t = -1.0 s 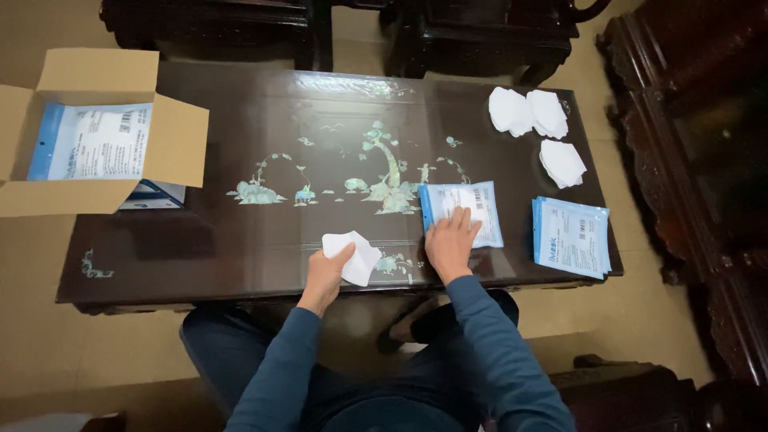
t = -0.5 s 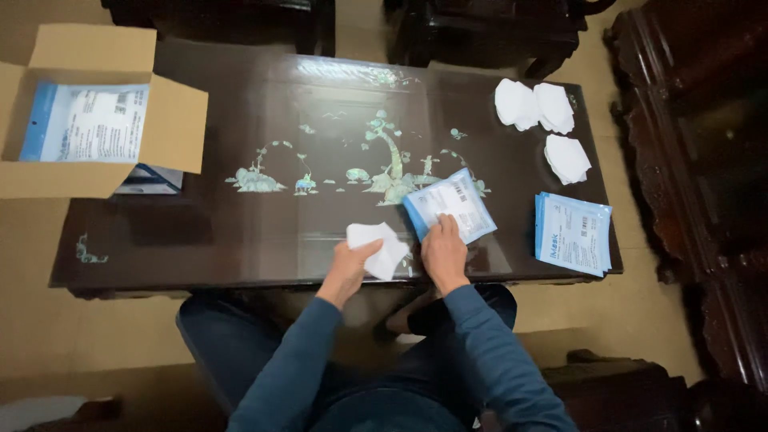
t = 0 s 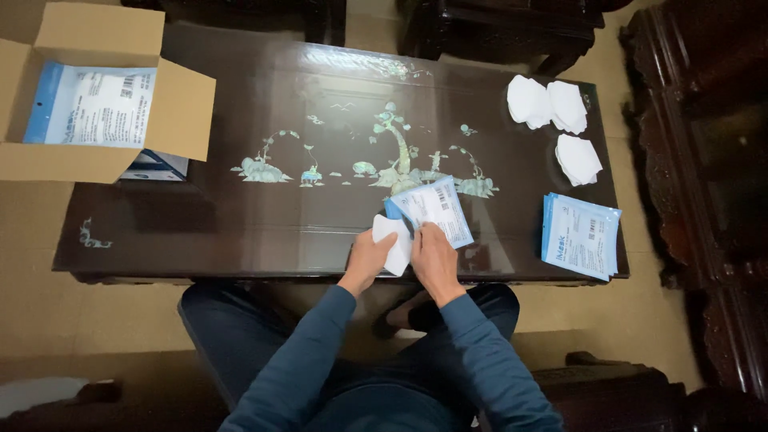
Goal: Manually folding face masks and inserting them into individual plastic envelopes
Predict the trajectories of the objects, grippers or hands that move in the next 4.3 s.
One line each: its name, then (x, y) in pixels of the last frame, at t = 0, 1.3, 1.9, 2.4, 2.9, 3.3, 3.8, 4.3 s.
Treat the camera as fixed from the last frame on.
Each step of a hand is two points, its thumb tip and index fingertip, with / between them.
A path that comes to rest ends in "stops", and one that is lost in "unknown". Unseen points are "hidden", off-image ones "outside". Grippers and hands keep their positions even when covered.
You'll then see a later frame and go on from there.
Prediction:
white folded face mask: (392, 242) (391, 227) hidden hidden hidden hidden hidden hidden
blue and white plastic envelope: (431, 215) (411, 231) (400, 236) (399, 233) (381, 229) (379, 228) (391, 226) (391, 202)
left hand: (396, 235)/(391, 233) (409, 223)/(411, 228) (394, 226)/(395, 229) (389, 234)/(353, 201) (387, 230)/(382, 208) (363, 222)/(334, 195) (382, 232)/(371, 217) (340, 200)/(337, 186)
right hand: (417, 232)/(421, 230) (390, 252)/(391, 254) (427, 228)/(424, 229) (402, 233)/(411, 228) (392, 234)/(392, 212) (378, 280)/(395, 214) (403, 237)/(427, 236) (406, 231)/(404, 211)

